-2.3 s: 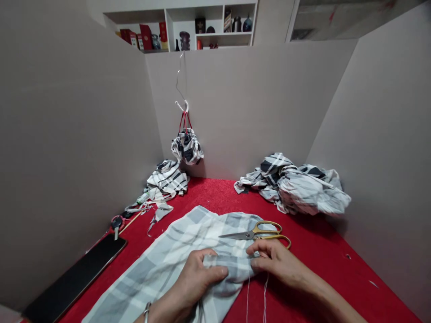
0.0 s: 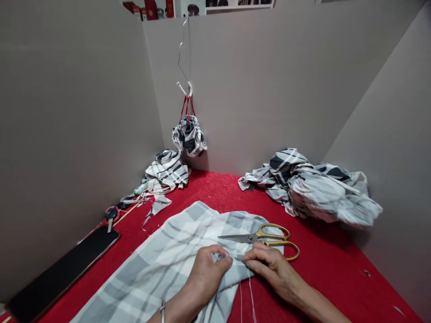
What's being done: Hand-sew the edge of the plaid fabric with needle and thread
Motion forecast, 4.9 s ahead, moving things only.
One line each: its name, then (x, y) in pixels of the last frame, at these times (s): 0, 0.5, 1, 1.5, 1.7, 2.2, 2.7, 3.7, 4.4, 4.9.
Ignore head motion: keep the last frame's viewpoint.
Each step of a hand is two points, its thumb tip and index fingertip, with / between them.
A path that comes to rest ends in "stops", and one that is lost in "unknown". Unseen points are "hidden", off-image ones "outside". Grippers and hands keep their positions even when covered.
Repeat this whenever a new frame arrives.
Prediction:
left hand: (233, 257)/(230, 260) (233, 258)/(230, 260) (234, 259)/(232, 262) (235, 258)/(233, 263) (236, 259)/(234, 264) (236, 261)/(234, 263) (238, 261)/(235, 263) (234, 258)/(229, 262) (233, 265)/(236, 274) (233, 260)/(232, 266)

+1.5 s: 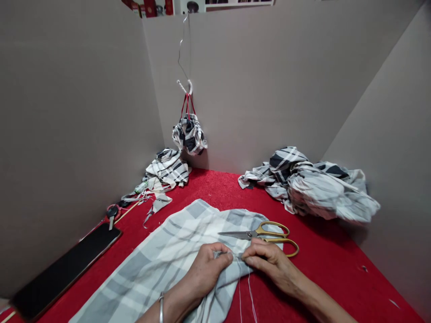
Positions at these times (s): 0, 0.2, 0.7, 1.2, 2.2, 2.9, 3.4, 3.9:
left hand: (235, 254)/(233, 259) (237, 255)/(234, 260) (237, 257)/(235, 259) (239, 256)/(236, 259) (234, 254)/(229, 258) (234, 261)/(237, 270) (234, 256)/(232, 262) (235, 258)/(232, 260)

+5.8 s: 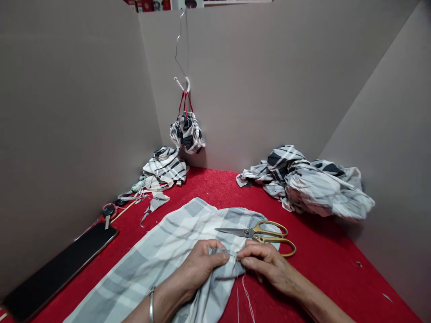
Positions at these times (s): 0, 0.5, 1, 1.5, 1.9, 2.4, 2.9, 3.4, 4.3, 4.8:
left hand: (232, 255)/(227, 255) (233, 253)/(227, 254) (232, 254)/(227, 257) (226, 257)/(230, 265) (230, 256)/(229, 253) (229, 255)/(226, 257) (230, 259)/(230, 260) (231, 253)/(228, 259) (240, 262)/(235, 261) (241, 260)/(237, 263)
right hand: (243, 259)/(237, 265) (243, 259)/(236, 265) (243, 259)/(235, 263) (237, 258)/(231, 265) (240, 256)/(235, 264) (242, 257)/(237, 264) (242, 259)/(236, 267) (243, 259)/(236, 266) (248, 264)/(242, 265) (249, 264)/(241, 249)

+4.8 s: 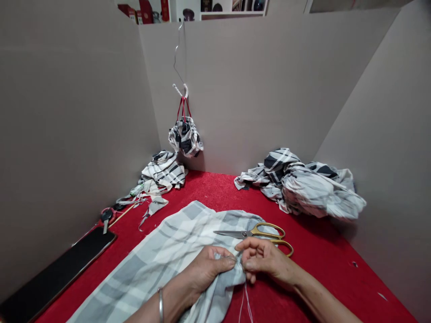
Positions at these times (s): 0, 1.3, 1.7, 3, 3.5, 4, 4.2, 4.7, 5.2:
light grey plaid fabric: (172, 262) (161, 275) (158, 276) (159, 277) (158, 277) (158, 277) (159, 277) (163, 272) (162, 273)
needle with white thread: (245, 285) outside (257, 293) hidden hidden hidden (265, 309) (260, 302) (264, 305)
left hand: (239, 262)/(235, 265) (246, 279)/(241, 282) (222, 272)/(217, 274) (222, 269)/(214, 272) (221, 270)/(214, 271) (222, 270)/(216, 274) (222, 271)/(215, 274) (222, 264)/(218, 269) (225, 310)/(223, 282)
right hand: (246, 265)/(239, 251) (250, 278)/(248, 291) (293, 265)/(294, 278) unknown

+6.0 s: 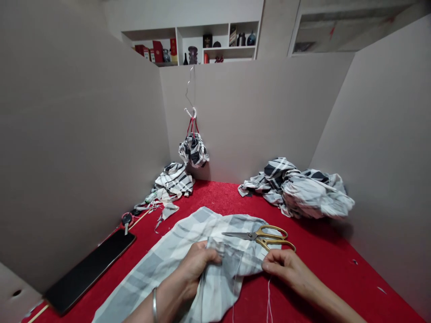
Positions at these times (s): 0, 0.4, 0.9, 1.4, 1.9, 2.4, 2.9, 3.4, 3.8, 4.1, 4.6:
left hand: (220, 262)/(222, 251) (233, 251)/(234, 248) (234, 250)/(234, 248) (236, 249)/(235, 254) (240, 258)/(239, 248) (231, 245)/(232, 247) (233, 249)/(229, 250) (225, 247)/(225, 252) (225, 253)/(221, 249) (222, 249)/(216, 248) (229, 240)/(231, 247)

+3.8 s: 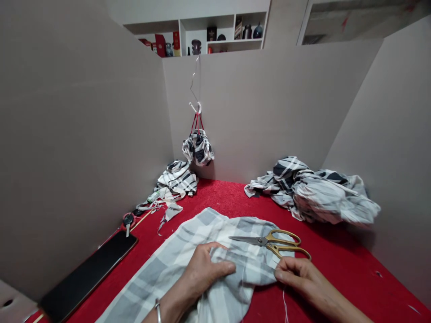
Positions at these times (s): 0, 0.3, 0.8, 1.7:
needle with white thread: (284, 299) (285, 299) (284, 299) (250, 281)
left hand: (236, 263)/(230, 257) (233, 258)/(226, 256) (241, 249)/(241, 255) (235, 251)/(230, 260)
right hand: (274, 270)/(284, 282) (275, 270)/(285, 281) (275, 271)/(285, 282) (244, 253)/(246, 259)

